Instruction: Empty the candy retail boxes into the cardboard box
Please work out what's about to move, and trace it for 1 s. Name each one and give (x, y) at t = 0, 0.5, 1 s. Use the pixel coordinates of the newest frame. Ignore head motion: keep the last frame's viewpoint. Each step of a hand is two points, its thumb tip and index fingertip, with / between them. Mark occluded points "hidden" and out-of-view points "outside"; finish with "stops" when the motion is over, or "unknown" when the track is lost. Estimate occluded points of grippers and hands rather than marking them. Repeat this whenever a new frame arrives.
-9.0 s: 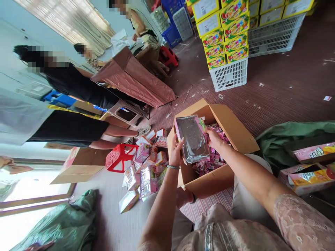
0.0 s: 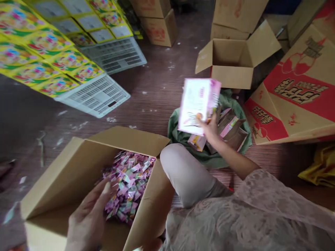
left hand: (111, 185)/(112, 178) outside outside

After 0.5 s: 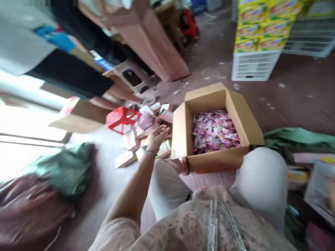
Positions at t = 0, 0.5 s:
green candy retail box: (164, 149) (155, 148)
left hand: (170, 128)/(166, 127) (156, 146)/(151, 145)

